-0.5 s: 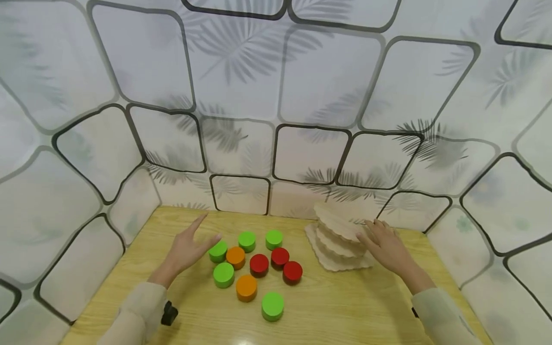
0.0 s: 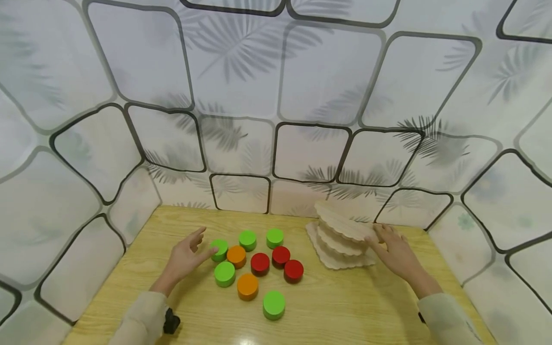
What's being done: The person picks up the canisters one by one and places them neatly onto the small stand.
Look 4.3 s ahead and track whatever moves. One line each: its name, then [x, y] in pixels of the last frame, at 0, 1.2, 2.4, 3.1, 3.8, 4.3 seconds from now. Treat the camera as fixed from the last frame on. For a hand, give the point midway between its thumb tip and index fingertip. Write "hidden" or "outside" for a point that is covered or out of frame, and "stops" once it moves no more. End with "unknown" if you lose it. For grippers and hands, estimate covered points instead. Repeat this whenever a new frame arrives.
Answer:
green round canister: [219, 250] [220, 250] [245, 229] [281, 228] [311, 224] [329, 220]
left hand: [211, 237] [219, 249] [246, 228] [283, 227] [312, 223] [329, 220]

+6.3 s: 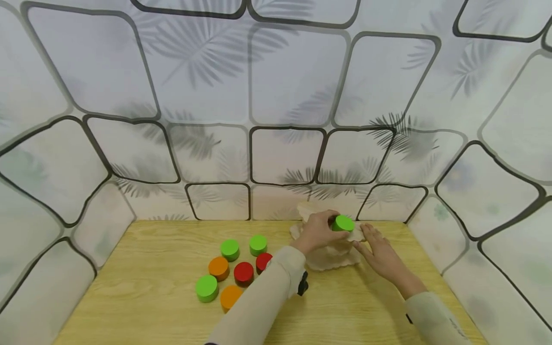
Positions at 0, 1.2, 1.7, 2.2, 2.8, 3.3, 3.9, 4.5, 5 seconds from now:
left hand: [345, 225] [351, 221] [349, 219] [317, 212] [259, 219] [225, 239] [209, 257] [202, 273] [206, 278]

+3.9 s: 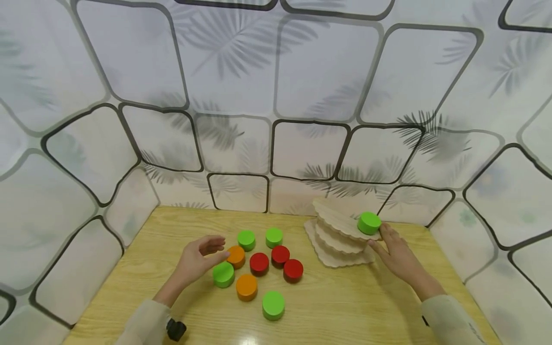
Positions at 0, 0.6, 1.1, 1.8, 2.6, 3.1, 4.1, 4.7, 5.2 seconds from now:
green round canister: [223, 275] [223, 275] [223, 275] [224, 274] [222, 274] [223, 267] [253, 247] [274, 237] [295, 231]
left hand: [227, 246] [221, 261] [223, 266] [225, 269] [224, 271] [224, 264] [255, 245] [276, 235] [297, 230]

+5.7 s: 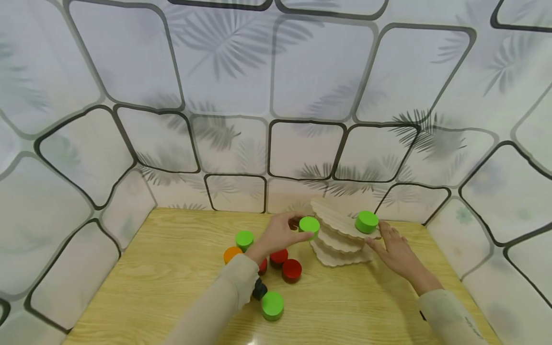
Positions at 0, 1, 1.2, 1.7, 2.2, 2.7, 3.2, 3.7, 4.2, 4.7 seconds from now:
green round canister: [309, 226] [333, 221] [336, 220] [343, 219] [349, 218] stops
left hand: [312, 226] [334, 220] [338, 221] [346, 220] [349, 216] [351, 213] [352, 213] [350, 212] [332, 217] [301, 226]

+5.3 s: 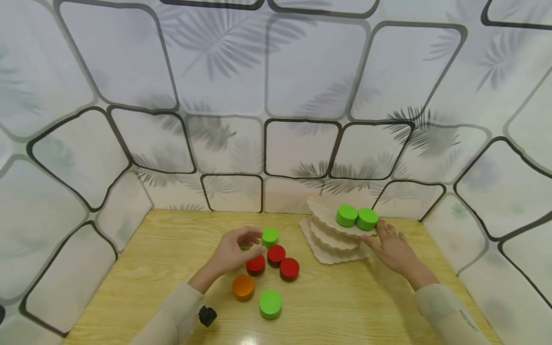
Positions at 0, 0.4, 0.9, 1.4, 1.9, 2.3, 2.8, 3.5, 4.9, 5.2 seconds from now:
orange round canister: [243, 287] [243, 287] [243, 287] [243, 287] [242, 286] [242, 286] [243, 286] [247, 271] [293, 227] [302, 222]
left hand: [264, 241] [251, 257] [244, 269] [247, 276] [247, 280] [247, 281] [247, 283] [252, 269] [296, 225] [305, 221]

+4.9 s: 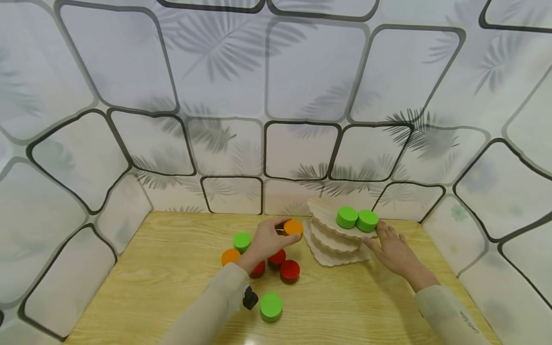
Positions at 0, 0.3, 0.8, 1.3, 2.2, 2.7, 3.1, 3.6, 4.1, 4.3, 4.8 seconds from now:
orange round canister: [293, 229] [302, 224] [313, 215] [320, 211] [327, 210] stops
left hand: [297, 227] [305, 222] [316, 214] [323, 210] [328, 206] [329, 205] [330, 205] [328, 203] [310, 215] [303, 226] [286, 250]

